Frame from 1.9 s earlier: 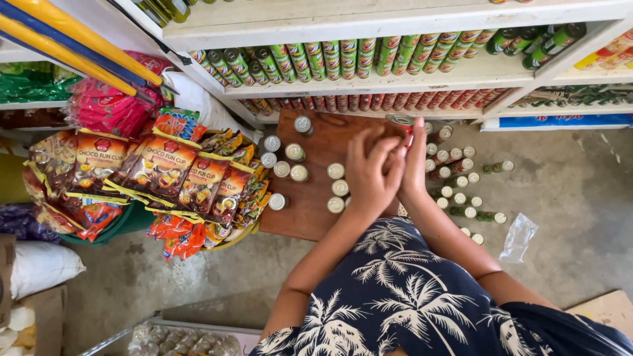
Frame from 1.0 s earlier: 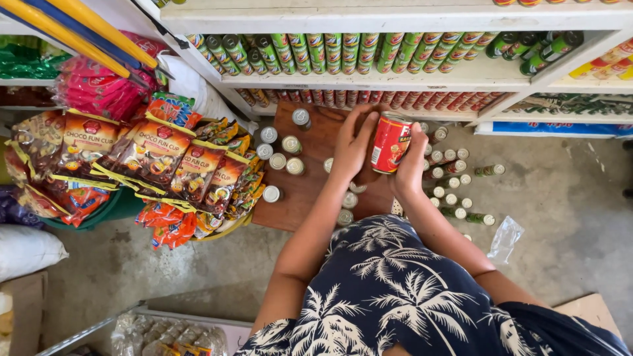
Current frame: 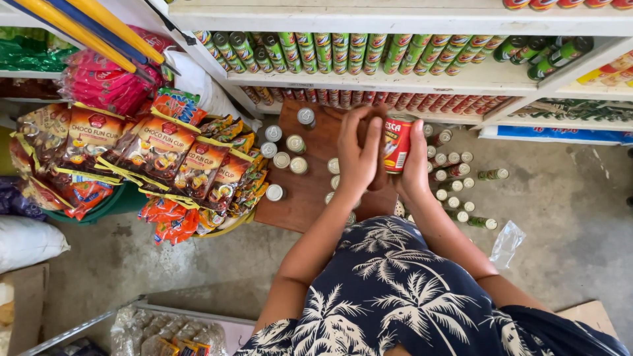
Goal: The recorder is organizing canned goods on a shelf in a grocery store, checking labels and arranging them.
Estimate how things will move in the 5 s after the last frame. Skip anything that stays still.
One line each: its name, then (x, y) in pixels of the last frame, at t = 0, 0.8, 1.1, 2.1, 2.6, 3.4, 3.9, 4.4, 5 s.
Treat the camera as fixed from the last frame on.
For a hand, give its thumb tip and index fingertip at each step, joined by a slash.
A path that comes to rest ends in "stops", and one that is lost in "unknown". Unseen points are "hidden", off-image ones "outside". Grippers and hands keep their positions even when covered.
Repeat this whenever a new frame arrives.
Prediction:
brown cloth: (373, 153) (361, 163) (364, 162) (351, 165) (372, 171) (343, 202) (315, 223) (315, 213) (316, 207)
red Fresca sardine can: (396, 142) (397, 150) (395, 151) (400, 142) (406, 131) (420, 97) outside outside hidden
left hand: (379, 122)/(379, 113) (380, 159)/(378, 149) (389, 160)/(387, 152) (376, 149)/(377, 141) (385, 155)/(379, 149) (331, 175)/(330, 171) (292, 207)/(289, 204) (291, 201)/(288, 200) (290, 192)/(287, 188)
right hand: (421, 123)/(401, 131) (374, 158)/(388, 129) (375, 153)/(383, 130) (382, 153)/(393, 137) (411, 119)/(404, 123) (409, 104)/(429, 68) outside outside (441, 15)/(453, 3)

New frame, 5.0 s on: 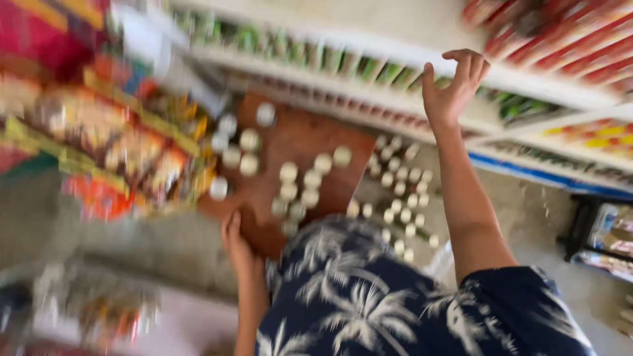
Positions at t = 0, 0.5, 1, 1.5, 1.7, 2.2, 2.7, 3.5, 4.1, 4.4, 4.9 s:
brown cloth: (261, 235) (252, 230) (252, 222) (273, 205) (316, 220) (312, 221) (303, 214) (295, 211) (290, 215) (295, 221) (289, 211)
red Fresca sardine can: (297, 211) (297, 211) (310, 191) (324, 190) (333, 182) (325, 195) (318, 197) (318, 206) (312, 205) (322, 201) (303, 211)
left hand: (234, 216)/(233, 208) (228, 209)/(229, 208) (230, 199)/(233, 197) (257, 179)/(261, 171) (336, 221)/(336, 204) (330, 230)/(329, 222) (324, 216)/(323, 206) (301, 176)/(303, 166) (291, 177)/(295, 166) (313, 205)/(310, 195) (293, 169)/(297, 160)
right hand: (428, 63)/(443, 56) (314, 210)/(314, 186) (315, 201)/(314, 180) (340, 179)/(338, 166) (367, 166)/(337, 158) (352, 170)/(333, 158) (359, 177)/(330, 162) (351, 178)/(332, 167) (353, 178)/(335, 171) (354, 178)/(338, 178) (335, 183)/(326, 164)

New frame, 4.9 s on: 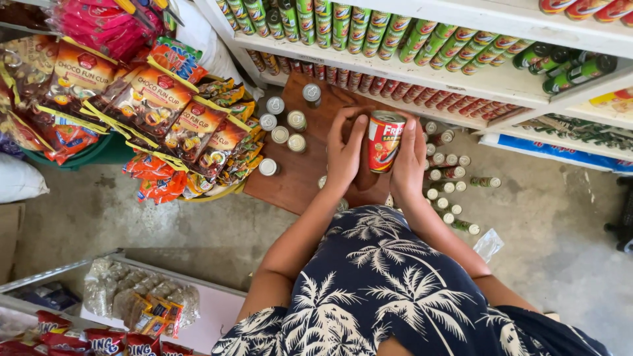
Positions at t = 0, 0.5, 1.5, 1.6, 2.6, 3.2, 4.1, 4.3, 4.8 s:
brown cloth: (360, 156) (374, 150) (382, 155) (371, 158) (375, 164) (389, 172) (386, 158) (372, 144) (388, 171)
red Fresca sardine can: (385, 141) (395, 135) (398, 133) (395, 145) (402, 157) (413, 156) (413, 158) (415, 146) (417, 136)
left hand: (365, 116)/(367, 110) (390, 136)/(387, 127) (400, 149)/(399, 138) (376, 123)/(376, 114) (386, 159)/(387, 155) (402, 168)/(407, 163) (403, 162)/(401, 151) (389, 140)/(390, 129) (397, 145)/(400, 138)
right hand: (409, 121)/(395, 111) (417, 115)/(393, 109) (413, 123)/(398, 128) (395, 125)/(402, 129) (382, 164)/(394, 137) (393, 159)/(402, 136) (393, 161)/(404, 135) (392, 149)/(406, 124) (438, 112)/(420, 117)

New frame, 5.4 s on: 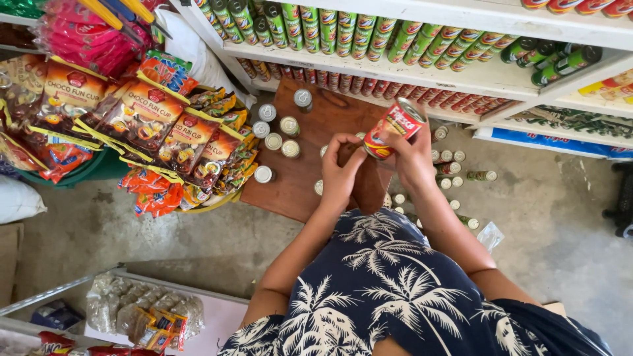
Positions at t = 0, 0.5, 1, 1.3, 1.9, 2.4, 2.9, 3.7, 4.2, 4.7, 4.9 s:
brown cloth: (364, 180) (360, 184) (305, 198) (311, 199) (311, 197) (308, 195) (260, 180) (290, 166) (355, 142) (344, 137) (338, 130)
red Fresca sardine can: (394, 129) (405, 129) outside outside outside outside stops
red Fresca sardine can: hidden hidden (352, 162) (352, 162) (352, 162) (352, 162) (352, 162) (353, 152) (354, 108) (350, 110) (360, 117)
left hand: (369, 151)/(361, 142) (373, 164)/(365, 153) (301, 179)/(294, 174) (308, 180)/(300, 176) (307, 177)/(300, 173) (302, 176)/(296, 172) (227, 168)/(239, 165) (270, 140)/(277, 134) (366, 123)/(361, 106) (354, 118)/(349, 111) (338, 96)/(338, 89)
right hand: (381, 130)/(408, 104) (403, 144)/(405, 98) (515, 6)/outside outside outside outside (352, 170)/(349, 146) (353, 153)/(369, 139) (374, 92)/(357, 96) (371, 84)/(348, 91) (389, 95)/(364, 93)

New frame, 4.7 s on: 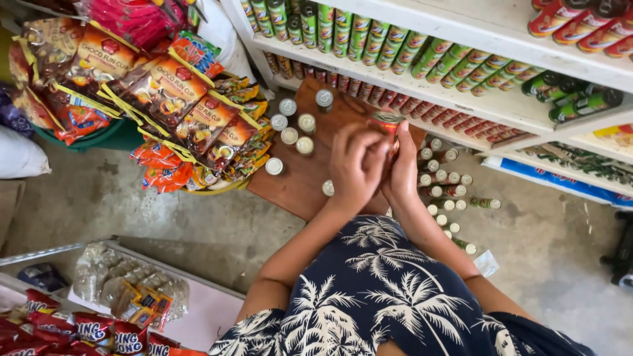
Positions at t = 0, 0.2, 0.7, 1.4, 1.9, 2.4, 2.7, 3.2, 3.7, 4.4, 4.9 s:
brown cloth: (374, 158) (369, 152) (364, 154) (381, 156) (381, 157) (366, 164) (382, 162) (363, 167) (373, 166) (376, 154) (372, 145)
red Fresca sardine can: (388, 135) (393, 141) (389, 148) (399, 138) (404, 141) (389, 148) (400, 138) (393, 145) (402, 145) (405, 148) (406, 148)
left hand: (387, 141)/(383, 133) (375, 119)/(375, 111) (373, 120)/(377, 118) (398, 152)/(392, 143) (392, 137)/(389, 133) (375, 115)/(379, 120) (396, 141)/(389, 139) (379, 125)/(380, 124) (391, 163)/(393, 154) (394, 150)/(393, 142) (388, 139)/(388, 134)
right hand: (411, 113)/(385, 114) (424, 124)/(398, 117) (408, 138)/(399, 120) (418, 131)/(407, 114) (431, 111)/(405, 108) (415, 125)/(396, 109) (408, 124)/(407, 111) (368, 149)/(392, 119) (375, 146)/(393, 124) (390, 137)/(396, 124) (388, 142)/(400, 126)

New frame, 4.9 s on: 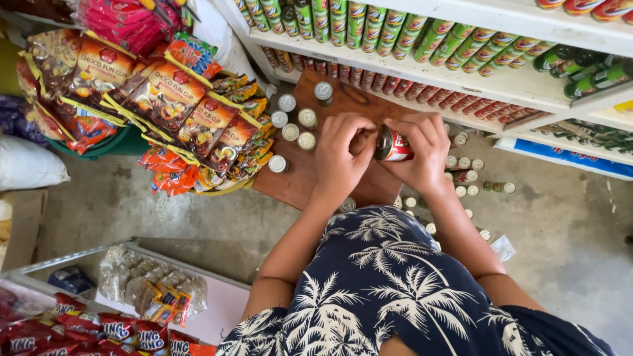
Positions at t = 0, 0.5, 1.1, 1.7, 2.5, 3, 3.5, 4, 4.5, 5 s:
brown cloth: (360, 143) (395, 161) (380, 162) (376, 169) (332, 187) (330, 186) (331, 184) (326, 181) (317, 179) (310, 177)
red Fresca sardine can: (395, 144) (409, 130) (422, 131) (418, 134) outside outside outside outside hidden hidden
sardine can with pull-tab lid: (347, 205) (347, 205) (347, 205) (347, 205) (347, 205) (347, 205) (347, 205) (347, 205) (347, 205) (356, 174)
left hand: (376, 137)/(375, 131) (398, 152)/(399, 150) (395, 144)/(394, 144) (379, 146)/(372, 138) (315, 161)/(311, 159) (307, 165)/(303, 162) (310, 163)/(307, 161) (305, 157)/(301, 158) (300, 154)/(298, 158) (291, 151)/(290, 153)
right hand: (377, 139)/(388, 122) (431, 107)/(407, 118) (434, 118)/(428, 119) (412, 127)/(437, 110) outside outside outside (474, 27)/(495, 9) (384, 162)/(394, 143) (355, 184)/(357, 162)

